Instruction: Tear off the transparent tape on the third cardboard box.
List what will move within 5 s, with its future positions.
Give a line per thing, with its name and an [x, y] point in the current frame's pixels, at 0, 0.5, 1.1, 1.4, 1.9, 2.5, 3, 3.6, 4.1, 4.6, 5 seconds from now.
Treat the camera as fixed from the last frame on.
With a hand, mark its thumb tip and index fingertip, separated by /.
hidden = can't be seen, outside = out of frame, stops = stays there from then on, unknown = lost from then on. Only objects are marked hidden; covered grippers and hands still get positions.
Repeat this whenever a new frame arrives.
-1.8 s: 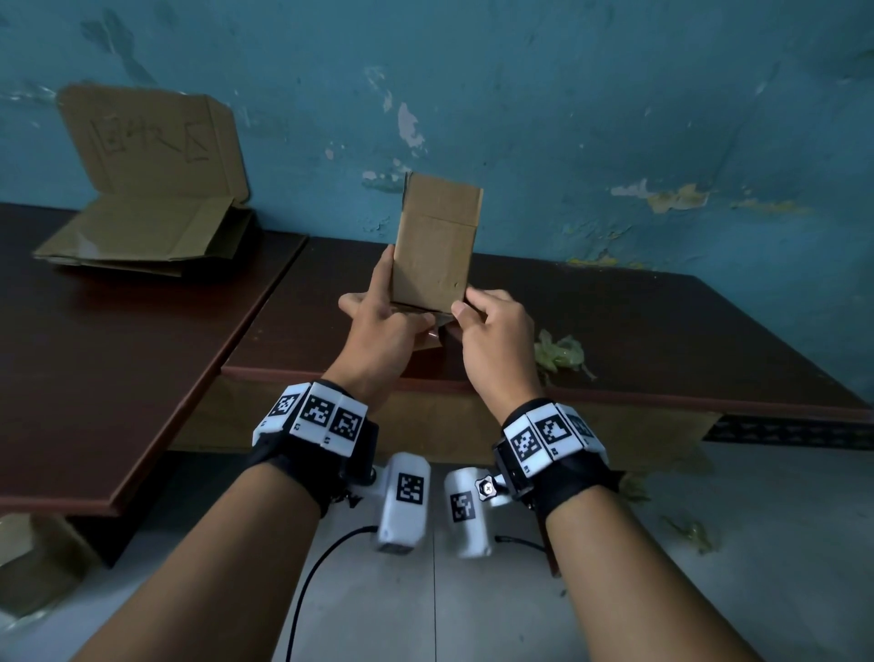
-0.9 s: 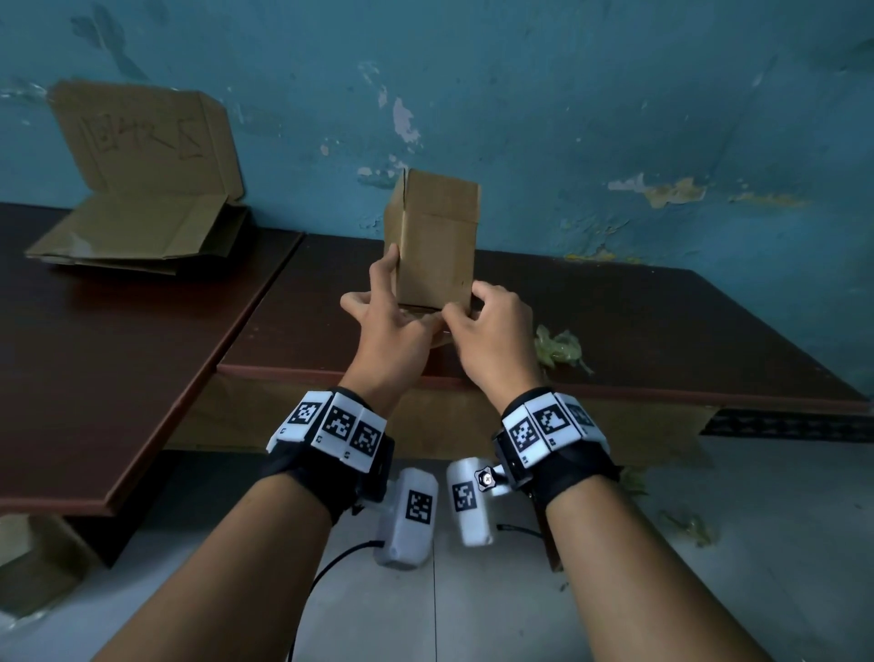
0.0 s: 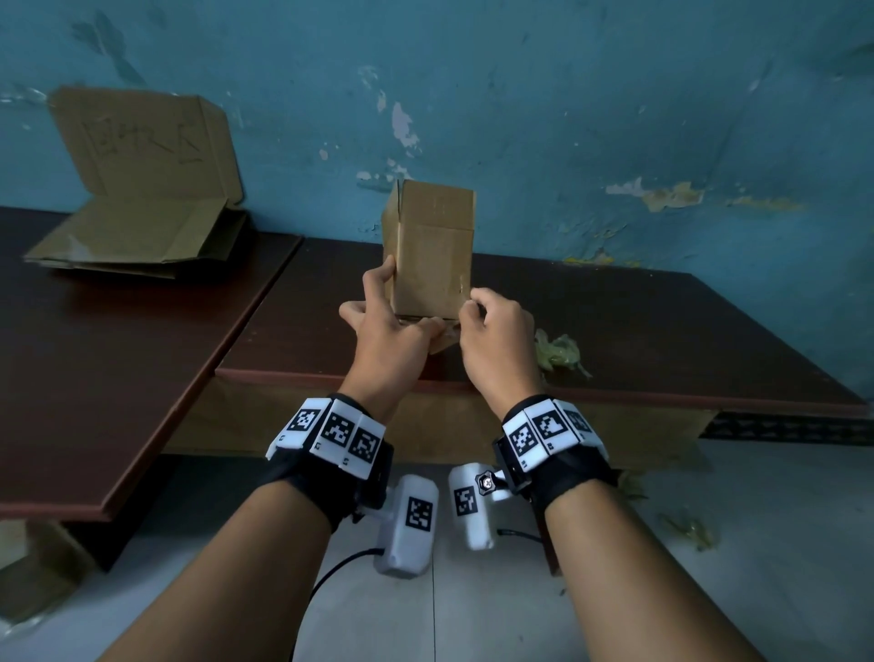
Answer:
small brown cardboard box: [430, 255] [435, 259] [432, 252] [431, 253] [417, 248] [405, 255] [424, 244] [434, 238] [422, 255] [421, 266] [420, 267]
strip of transparent tape: hidden hidden hidden hidden [427, 314] [414, 298] [437, 297] [431, 289] [434, 277] [430, 282] [434, 285]
left hand: [437, 321]/[398, 261] [432, 307]/[400, 257] [434, 299]/[391, 251] [425, 289]/[387, 253] [400, 263]/[370, 240] [378, 259]/[362, 246] [421, 278]/[388, 234] [438, 280]/[395, 233] [422, 272]/[394, 233] [423, 274]/[399, 238] [424, 277]/[396, 242]
right hand: [473, 306]/[474, 331] [474, 299]/[463, 324] [455, 283]/[463, 288] [477, 292]/[464, 298] [465, 286]/[460, 273] [451, 286]/[444, 277] [473, 280]/[463, 287] [480, 271]/[482, 294] [494, 257]/[494, 244] [472, 268]/[479, 276] [471, 274]/[469, 278]

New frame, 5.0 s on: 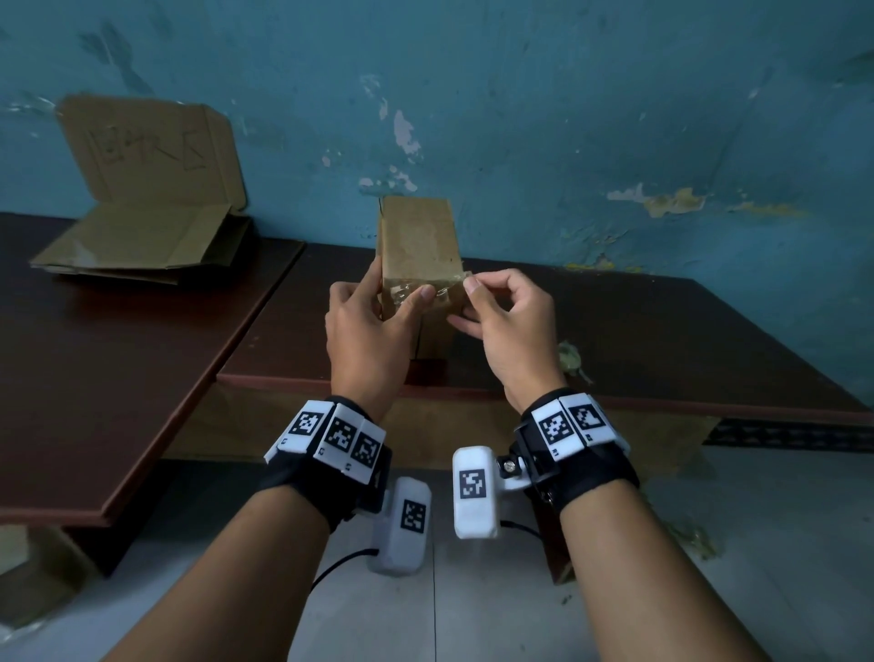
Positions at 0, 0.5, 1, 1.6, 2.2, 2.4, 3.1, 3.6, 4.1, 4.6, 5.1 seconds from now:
small brown cardboard box: [421, 273] [416, 264] [429, 267] [431, 285] [421, 238] [433, 238] [447, 258] [433, 258] [441, 277] stops
strip of transparent tape: [434, 291] [435, 290] [440, 283] [445, 281] [404, 293] [405, 289] [421, 274] [425, 278] [423, 285] [437, 291] [438, 293]
left hand: [424, 283]/[397, 249] [423, 282]/[379, 266] [428, 282]/[401, 281] [435, 278]/[399, 314] [414, 300]/[379, 261] [415, 296]/[387, 265] [442, 297]/[420, 281] [441, 293]/[432, 262] [411, 286]/[406, 289] [446, 294]/[419, 300] [441, 294]/[416, 309]
right hand: [472, 280]/[470, 284] [450, 293]/[466, 297] [457, 287]/[477, 302] [480, 282]/[493, 291] [435, 306]/[432, 307] [433, 299]/[435, 300] [433, 284]/[448, 293] [461, 287]/[440, 277] [474, 262]/[480, 250] [468, 259]/[478, 256] [469, 258]/[474, 256]

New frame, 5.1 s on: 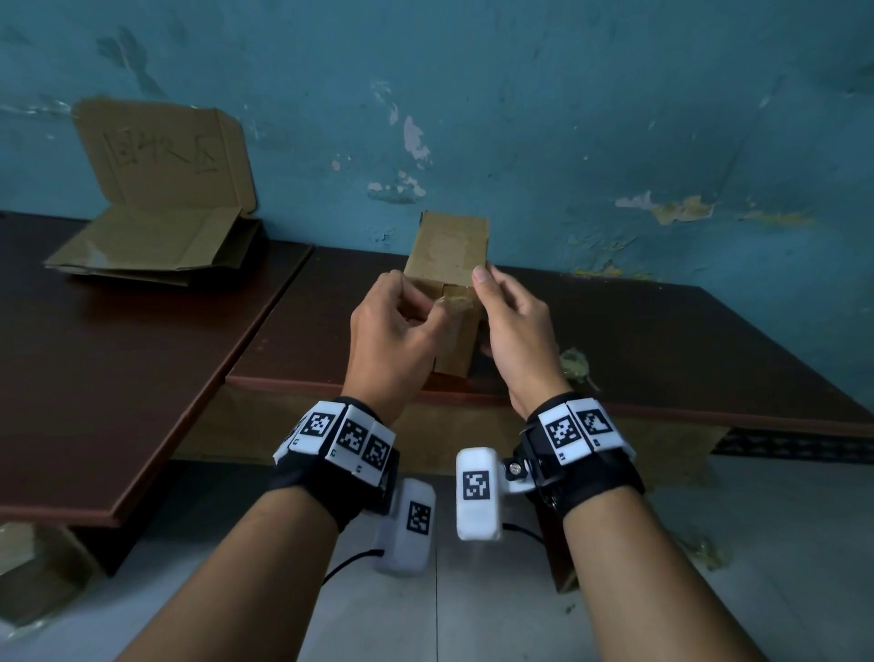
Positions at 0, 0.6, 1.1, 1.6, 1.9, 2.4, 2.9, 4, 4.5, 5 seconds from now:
small brown cardboard box: [448, 284] [453, 292] [445, 292] [437, 261] [441, 258] [445, 281] [451, 282] [451, 261] [448, 275] [447, 271]
strip of transparent tape: [448, 299] [451, 304] [435, 305] [431, 316] [425, 315] [417, 306] [436, 316] [439, 330] stops
left hand: [450, 300]/[425, 314] [440, 302]/[409, 271] [430, 290]/[388, 285] [423, 291]/[397, 257] [419, 287]/[394, 259] [409, 286]/[397, 254] [434, 294]/[410, 263] [435, 290]/[410, 259] [432, 287]/[412, 263] [434, 284]/[406, 270]
right hand: [479, 264]/[483, 262] [482, 265]/[483, 266] [470, 272]/[489, 262] [437, 296]/[466, 255] [445, 291]/[466, 244] [447, 285]/[471, 259] [461, 280]/[501, 250] [466, 286]/[488, 257] [464, 304]/[478, 272] [465, 300]/[483, 271]

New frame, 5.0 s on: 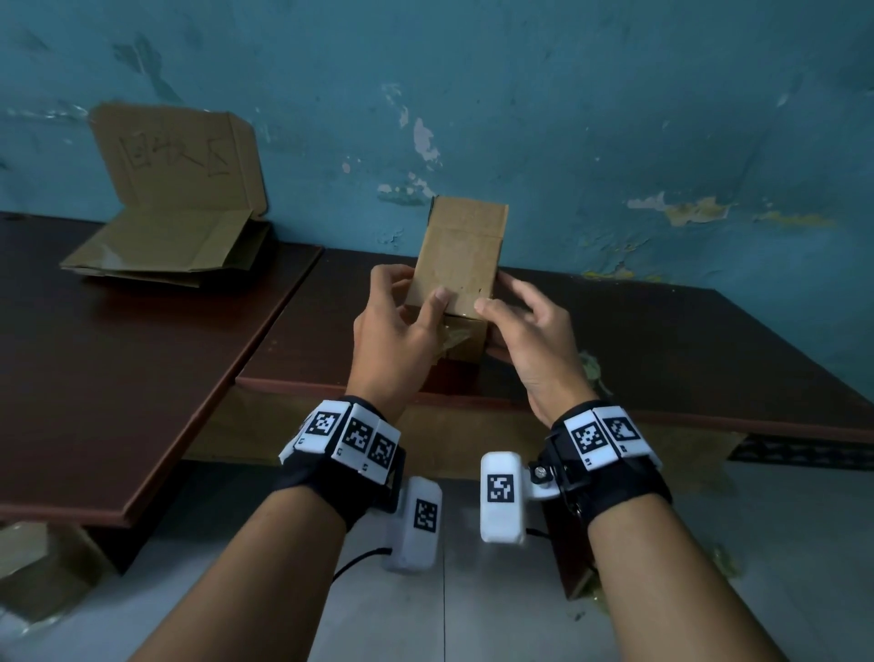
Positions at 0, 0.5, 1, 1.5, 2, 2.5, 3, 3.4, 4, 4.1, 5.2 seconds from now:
small brown cardboard box: [457, 273] [470, 277] [466, 286] [479, 306] [481, 312] stops
strip of transparent tape: [452, 336] [427, 305] [419, 308] [428, 316] [430, 318] [427, 319] [427, 317] [429, 318] [431, 317] stops
left hand: [444, 286]/[416, 272] [469, 310]/[425, 279] [446, 306]/[437, 300] [465, 308]/[441, 319] [468, 307]/[440, 328] [471, 309]/[442, 329] [472, 310]/[441, 328] [473, 310]/[440, 328] [472, 312]/[441, 327] [471, 312]/[440, 327] [472, 314]/[440, 313]
right hand: [475, 302]/[493, 273] [473, 283]/[521, 262] [471, 277]/[504, 265] [473, 284]/[530, 252] [482, 285]/[529, 261] [474, 286]/[521, 258] [472, 284]/[519, 261] [477, 285]/[523, 261] [474, 286]/[519, 260] [476, 287]/[518, 261] [484, 283]/[526, 263]

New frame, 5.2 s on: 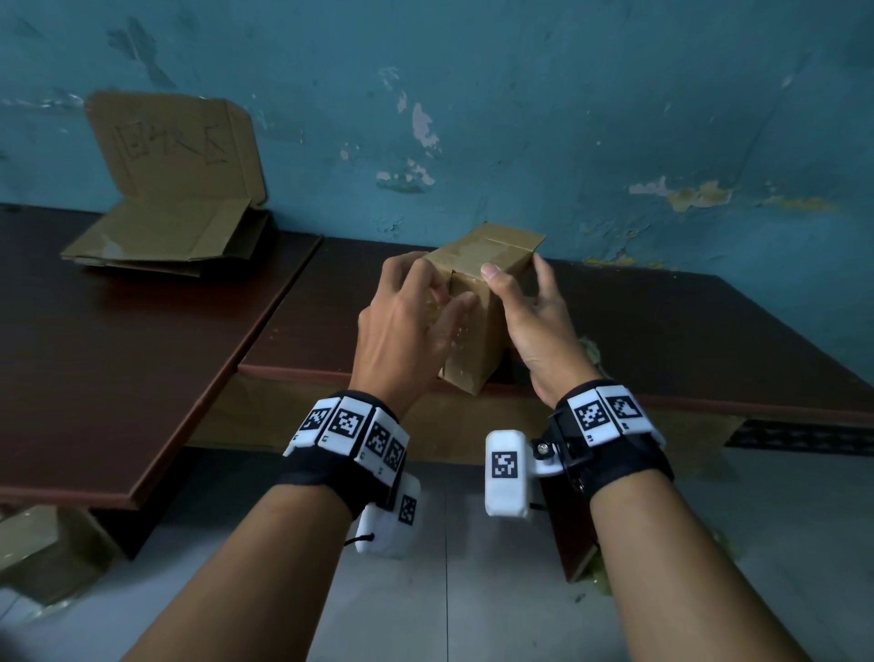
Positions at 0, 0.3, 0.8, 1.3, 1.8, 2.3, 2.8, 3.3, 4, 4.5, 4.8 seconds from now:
small brown cardboard box: [481, 300] [481, 299] [481, 294] [479, 296] [479, 294] [478, 292] [480, 298] [479, 294] [481, 296] [471, 282] [471, 279]
strip of transparent tape: [437, 302] [438, 299] [439, 294] [441, 290] [433, 279] [425, 268] [416, 256] [421, 280] [442, 305] [465, 316] [460, 309]
left hand: [472, 299]/[440, 298] [464, 294]/[451, 275] [458, 299]/[442, 293] [464, 291]/[450, 291] [456, 285]/[435, 289] [437, 287]/[428, 281] [444, 283]/[430, 295] [430, 284]/[434, 273] [445, 289]/[442, 292] [455, 298]/[430, 300] [441, 292]/[437, 307]
right hand: [483, 268]/[526, 248] [476, 264]/[528, 247] [468, 266]/[526, 244] [477, 267]/[527, 246] [466, 270]/[523, 242] [464, 266]/[521, 240] [481, 263]/[528, 247] [463, 289]/[534, 247] [480, 270]/[539, 244] [494, 282]/[541, 265] [469, 324]/[466, 290]

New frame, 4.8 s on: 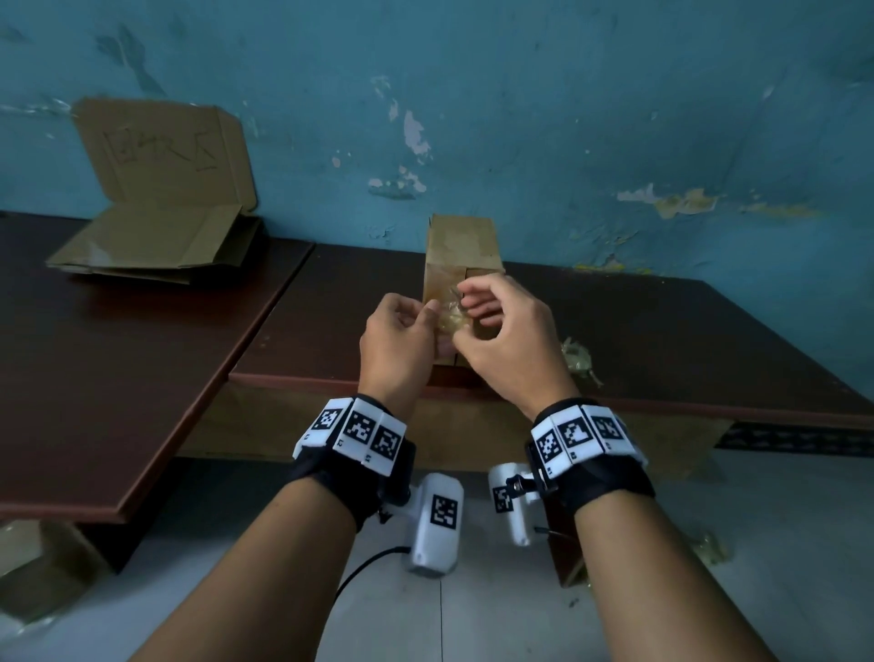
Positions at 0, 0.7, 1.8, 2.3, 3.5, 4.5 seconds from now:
small brown cardboard box: [463, 287] [464, 284] [461, 283] [457, 283] [440, 268] [464, 264]
strip of transparent tape: [452, 317] [456, 320] [461, 315] [464, 309] [465, 282] [468, 290]
left hand: [433, 300]/[430, 315] [465, 329]/[458, 302] [460, 327]/[451, 306] [441, 302]/[440, 314] [458, 293]/[447, 286] [461, 299]/[458, 283]
right hand: [461, 331]/[458, 298] [478, 308]/[485, 294] [474, 309]/[477, 319] [467, 332]/[479, 300] [466, 279]/[473, 291] [473, 297]/[476, 299]

